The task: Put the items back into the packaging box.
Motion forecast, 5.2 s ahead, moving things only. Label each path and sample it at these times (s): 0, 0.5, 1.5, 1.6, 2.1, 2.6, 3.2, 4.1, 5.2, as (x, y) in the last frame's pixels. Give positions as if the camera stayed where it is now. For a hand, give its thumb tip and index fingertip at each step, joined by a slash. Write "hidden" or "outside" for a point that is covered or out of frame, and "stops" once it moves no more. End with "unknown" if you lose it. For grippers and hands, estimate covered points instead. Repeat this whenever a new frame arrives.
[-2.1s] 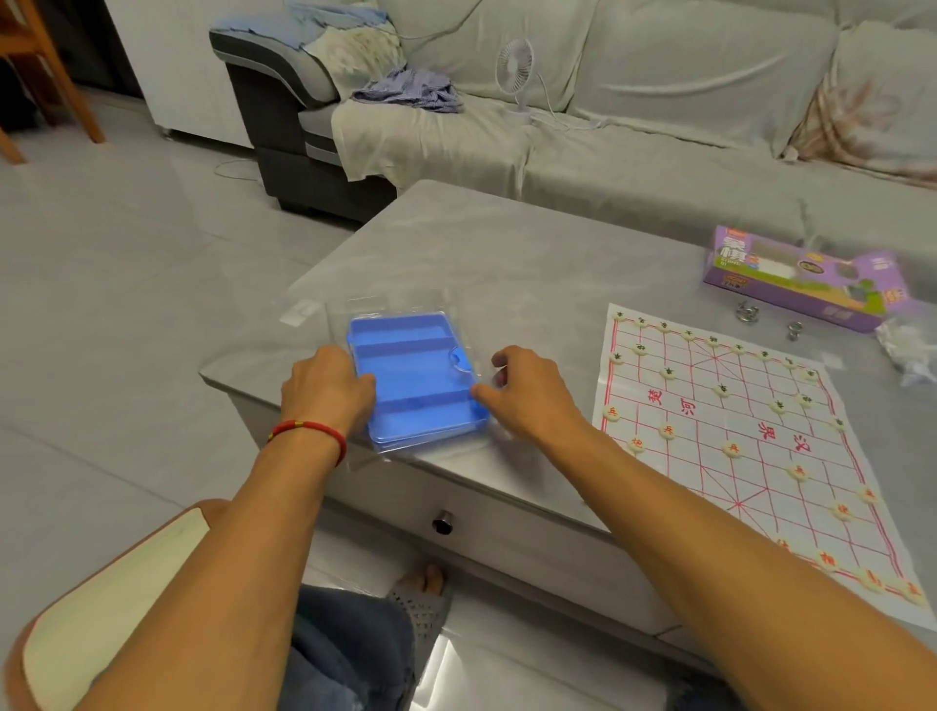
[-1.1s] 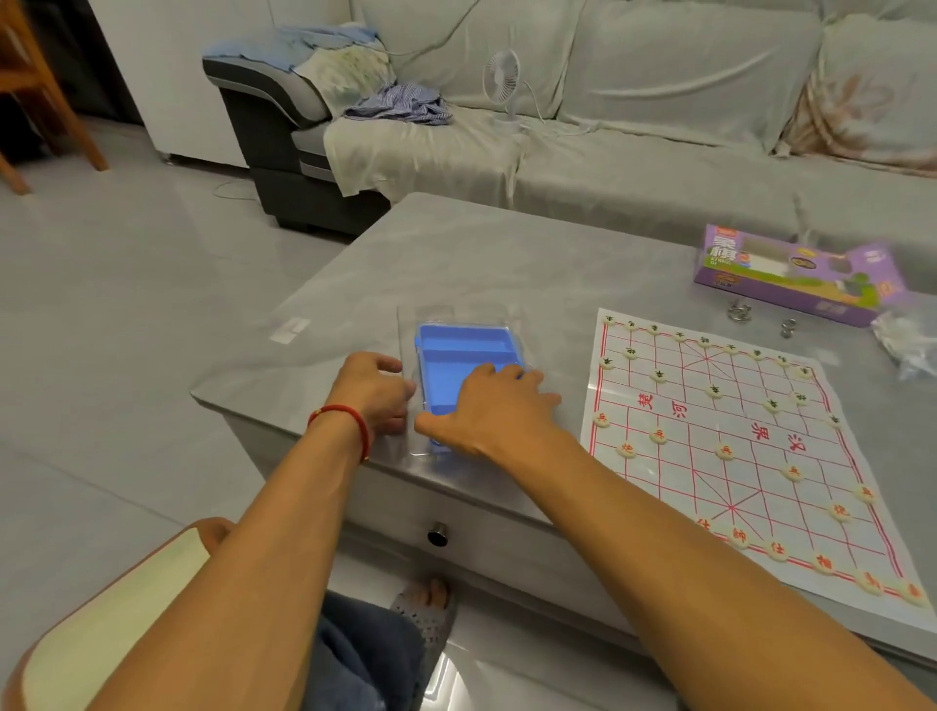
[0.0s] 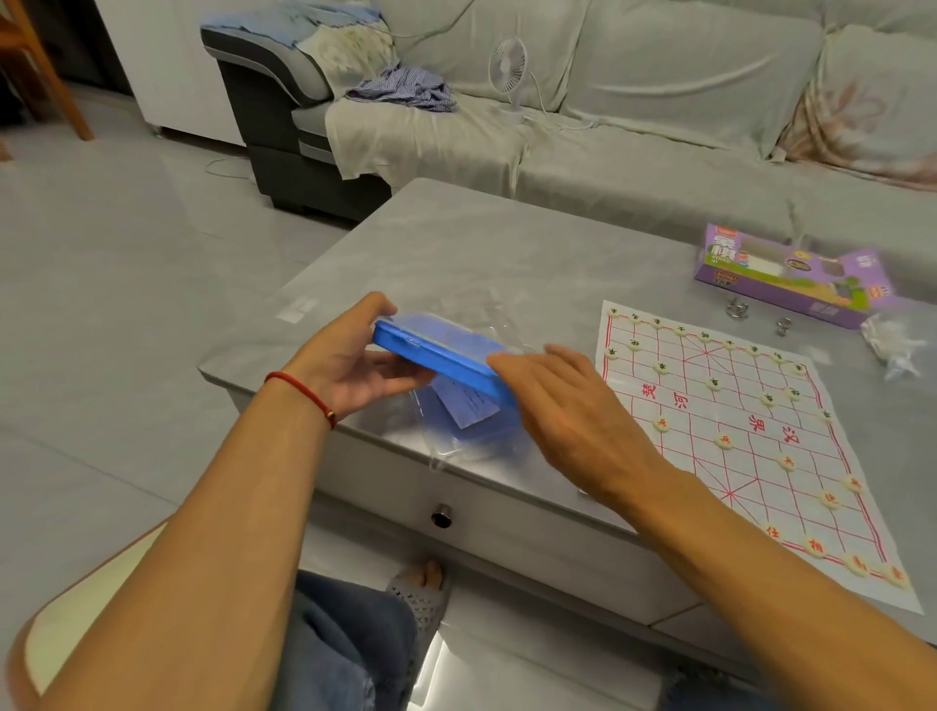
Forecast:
blue plastic case with clear lid: (451, 356) (477, 307) (478, 375) (482, 375) (504, 383) (509, 376) stops
clear plastic packaging tray: (471, 384) (471, 384) (474, 371) (478, 371) (494, 374) (507, 370) stops
left hand: (408, 320)/(404, 325) (440, 323)/(440, 325) (439, 381)/(440, 341) (450, 370)/(444, 341) (497, 356)/(493, 325) (662, 351)/(660, 326) (688, 338)/(683, 317) (680, 345)/(665, 320) (686, 316)/(683, 291)
right hand: (529, 393)/(501, 358) (520, 312)/(506, 306) (519, 363)/(516, 339) (520, 366)/(516, 339) (583, 360)/(576, 329) (811, 356)/(804, 346) (813, 340)/(815, 344) (812, 362)/(814, 361) (843, 318)/(835, 297)

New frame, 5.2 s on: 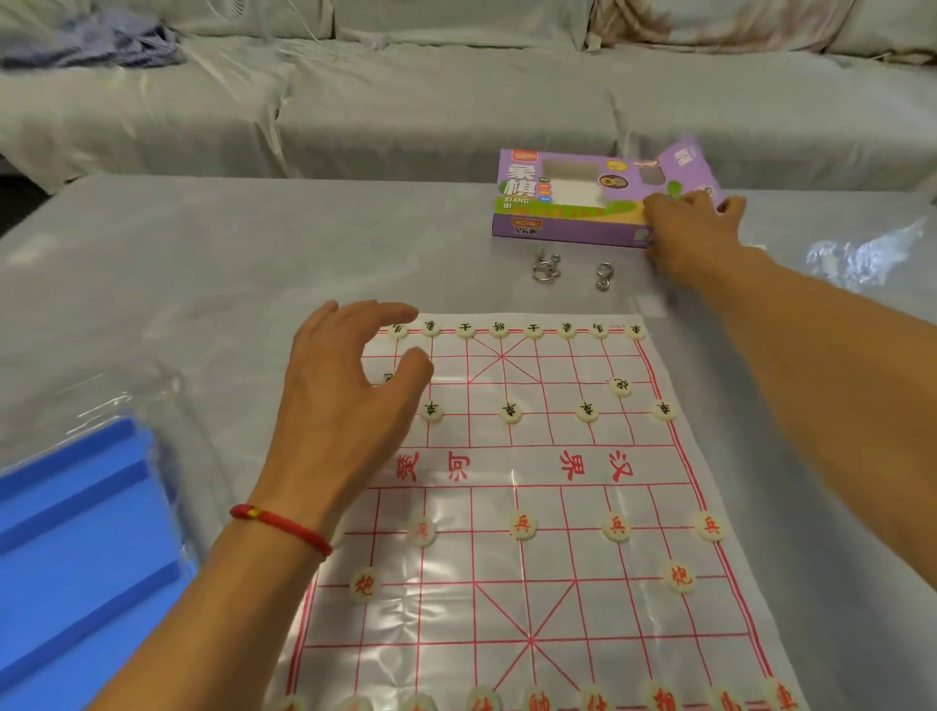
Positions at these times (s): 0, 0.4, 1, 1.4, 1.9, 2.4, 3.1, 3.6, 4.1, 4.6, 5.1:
purple xiangqi packaging box: (597, 196) (567, 126) (10, 312) (109, 283) (147, 275) (129, 272) (56, 269) (20, 270) (45, 279) (96, 273) (32, 255)
larger metal ring puzzle: (546, 268) (546, 268) (546, 268) (546, 268) (546, 268) (542, 261) (557, 263) (548, 287) (552, 286) (541, 270) (510, 257)
smaller metal ring puzzle: (605, 276) (605, 276) (605, 276) (605, 276) (605, 276) (605, 276) (605, 276) (580, 277) (556, 279) (532, 281) (480, 240)
left hand: (413, 343)/(407, 297) (344, 335)/(341, 292) outside (39, 322)/(75, 318) (73, 304)/(97, 302) (50, 305)/(75, 304) outside outside outside (18, 308)/(49, 306) outside
right hand: (672, 242)/(659, 216) (651, 173)/(646, 137) (205, 334)/(209, 273) (583, 283)/(591, 258) (565, 248)/(560, 231) (544, 267)/(542, 252) (545, 254)/(540, 250) (520, 279)/(563, 262) (533, 282)/(567, 286) (531, 280)/(539, 270) (489, 247)/(487, 241)

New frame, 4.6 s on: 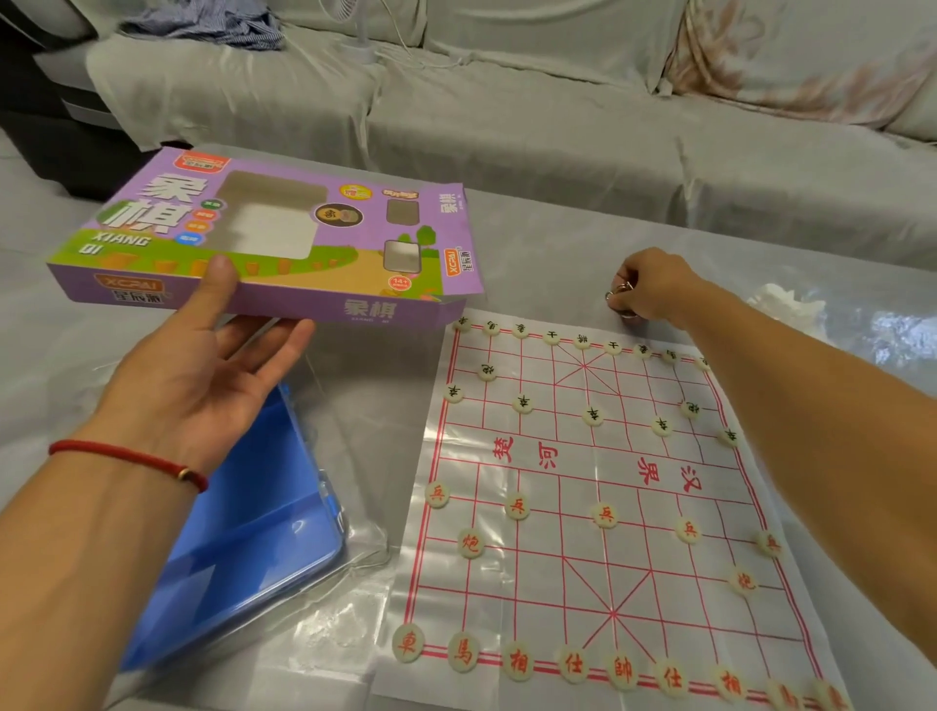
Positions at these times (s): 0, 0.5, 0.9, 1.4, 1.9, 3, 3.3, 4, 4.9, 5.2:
blue plastic case with clear lid: (242, 513) (242, 513) (242, 513) (242, 513) (242, 513) (242, 513) (242, 513) (148, 584) (497, 422) (551, 443)
clear plastic packaging tray: (242, 506) (242, 506) (242, 506) (242, 506) (242, 506) (242, 506) (242, 506) (191, 579) (528, 452) (579, 473)
purple xiangqi packaging box: (272, 237) (223, 213) outside outside outside outside outside outside (46, 470) (115, 490)
larger metal ring puzzle: (622, 295) (609, 279) (393, 349) (243, 331) (253, 349) hidden hidden (329, 487) (619, 504) (648, 520)
smaller metal ring puzzle: (615, 303) (588, 261) (174, 380) (46, 338) (34, 356) outside outside (141, 508) (715, 609) (854, 706)
left hand: (236, 258)/(246, 260) (177, 239)/(196, 244) outside outside outside outside outside outside outside outside
right hand: (610, 303)/(617, 295) (590, 268)/(585, 261) (364, 339)/(355, 327) (232, 326)/(230, 318) (221, 331)/(216, 311) (177, 332)/(175, 318) (224, 341)/(226, 343) (266, 426)/(308, 437) (680, 451)/(649, 457) (722, 479)/(699, 487)

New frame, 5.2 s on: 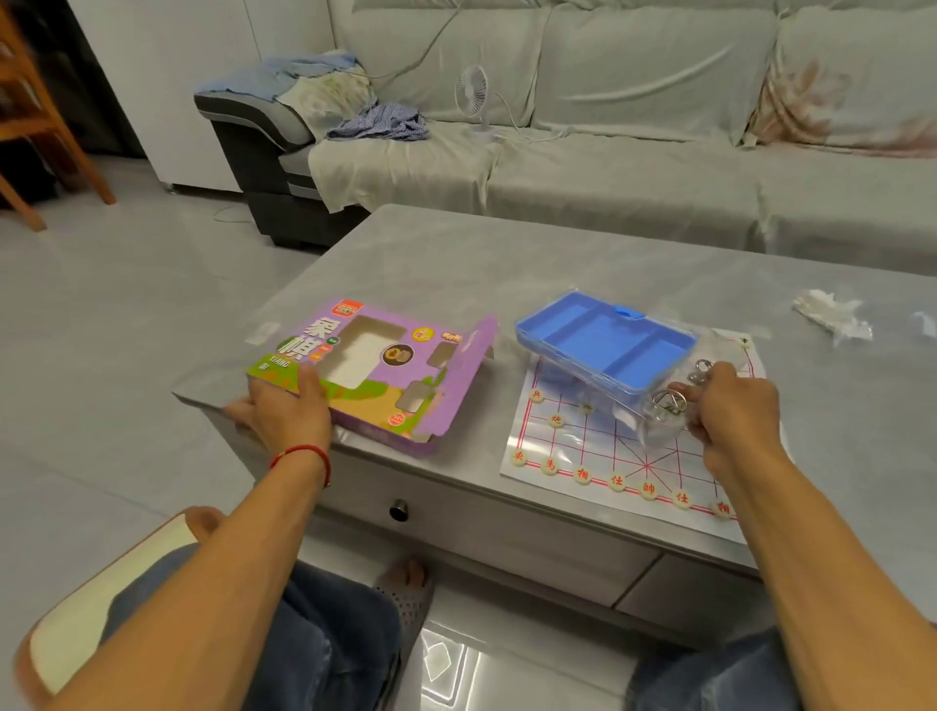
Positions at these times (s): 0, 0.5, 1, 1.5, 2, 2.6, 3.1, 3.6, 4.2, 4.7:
blue plastic case with clear lid: (605, 343) (606, 348) (543, 363) (529, 403) (526, 402) (531, 397) (525, 388) (504, 389) (450, 359) (432, 347)
clear plastic packaging tray: (621, 362) (622, 368) (564, 377) (550, 414) (545, 414) (549, 412) (544, 405) (524, 407) (469, 412) (438, 407)
purple xiangqi packaging box: (372, 368) (361, 361) (343, 345) (373, 355) (375, 351) (384, 351) (380, 346) (374, 342) (444, 354) (436, 358)
larger metal ring puzzle: (668, 402) (668, 409) (647, 431) (642, 445) (640, 444) (642, 444) (634, 438) (597, 441) (457, 420) (408, 410)
smaller metal ring puzzle: (700, 371) (712, 378) (663, 378) (633, 399) (631, 400) (638, 405) (634, 402) (611, 402) (527, 403) (473, 403)
left hand: (301, 368)/(283, 386) (416, 411)/(413, 388) (377, 351)/(377, 384) (383, 358)/(392, 371) (397, 412)/(379, 390) (404, 414)/(416, 369) (401, 391)/(404, 354) (396, 382)/(396, 395) (409, 390)/(431, 364) (356, 383)/(387, 370)
right hand: (716, 377)/(698, 378) (721, 381)/(693, 383) (668, 387)/(650, 396) (651, 406)/(638, 418) (653, 400)/(632, 410) (660, 400)/(635, 404) (656, 396)/(637, 399) (623, 400)/(602, 398) (510, 414)/(495, 427) (463, 411)/(485, 472)

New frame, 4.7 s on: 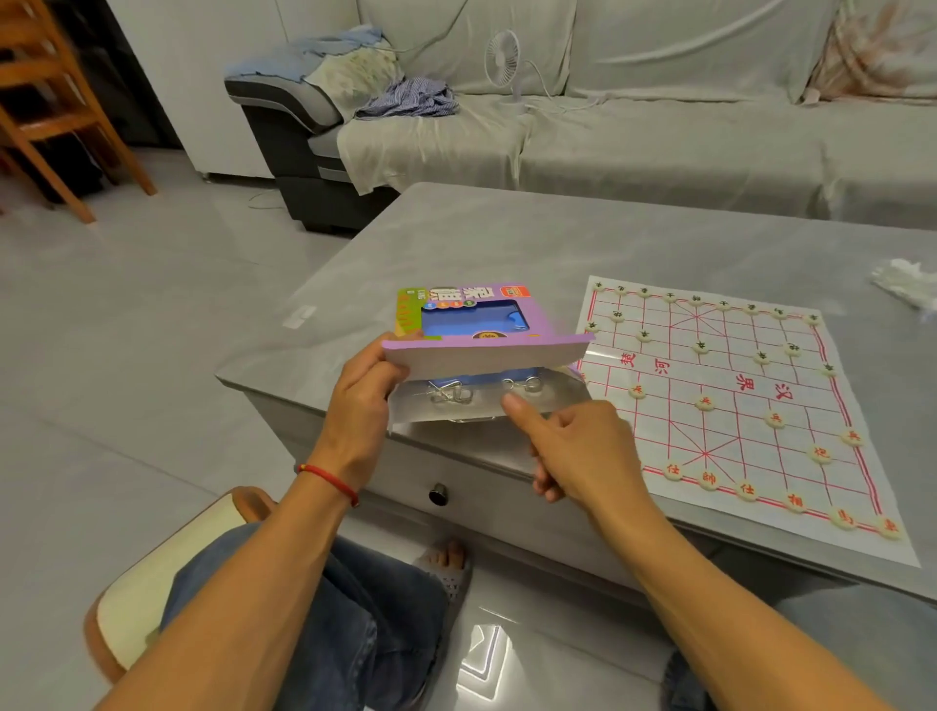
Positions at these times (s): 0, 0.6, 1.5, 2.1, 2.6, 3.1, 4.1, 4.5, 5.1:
blue plastic case with clear lid: (477, 325) (469, 317) (471, 306) (477, 299) (479, 295) hidden hidden hidden (475, 300)
clear plastic packaging tray: (483, 388) (474, 384) (471, 357) hidden hidden hidden hidden hidden hidden
larger metal ring puzzle: (451, 391) (441, 386) (431, 360) hidden hidden hidden hidden hidden hidden
smaller metal ring puzzle: (523, 384) (508, 375) (504, 354) hidden hidden hidden hidden hidden hidden
left hand: (397, 364)/(429, 350) (426, 381)/(420, 360) (363, 380)/(393, 328) (392, 359)/(392, 329) (395, 359)/(387, 311) (401, 357)/(389, 315) (403, 352)/(381, 313) (406, 357)/(384, 316) (405, 356)/(385, 323)
right hand: (510, 393)/(532, 456) (544, 375)/(540, 346) (582, 347)/(556, 314) (563, 337)/(557, 309) (576, 324)/(575, 289) (572, 329)/(584, 283) (559, 346)/(570, 287) (559, 340)/(573, 296) (556, 347)/(568, 304)

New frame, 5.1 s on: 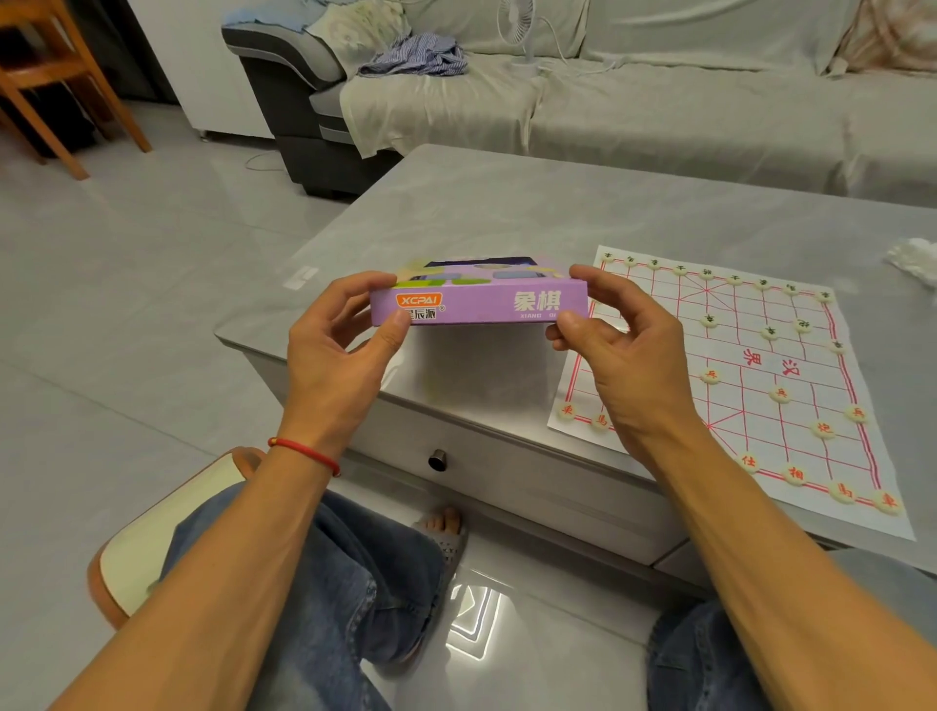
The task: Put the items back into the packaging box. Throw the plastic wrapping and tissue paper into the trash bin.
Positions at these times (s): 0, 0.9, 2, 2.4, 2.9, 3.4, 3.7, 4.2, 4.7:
blue plastic case with clear lid: (482, 264) (483, 270) (423, 215) stops
purple xiangqi packaging box: (480, 290) (482, 297) (413, 234) (406, 228) stops
white xiangqi board sheet with pieces: (712, 353) (712, 353) (712, 353) (712, 353) (712, 353) (696, 359) (696, 360) (692, 335) (694, 313)
round xiangqi piece with black character: (826, 296) (826, 296) (826, 296) (826, 296) (826, 296) (826, 295) (825, 294) (817, 276) (817, 260)
left hand: (411, 315)/(390, 281) (413, 320)/(396, 305) (383, 287)/(369, 256) (427, 277)/(421, 239) (572, 251)/(571, 241) (593, 244)/(599, 243) (593, 241)/(600, 248) (601, 233)/(591, 230) (609, 214)/(601, 222)
right hand: (566, 310)/(580, 267) (555, 323)/(571, 291) (418, 274)/(432, 266) (479, 265)/(491, 247) (903, 316)/(889, 292) (874, 312)/(833, 285) (870, 310)/(828, 288) (853, 293)/(819, 266) (858, 278)/(830, 249)

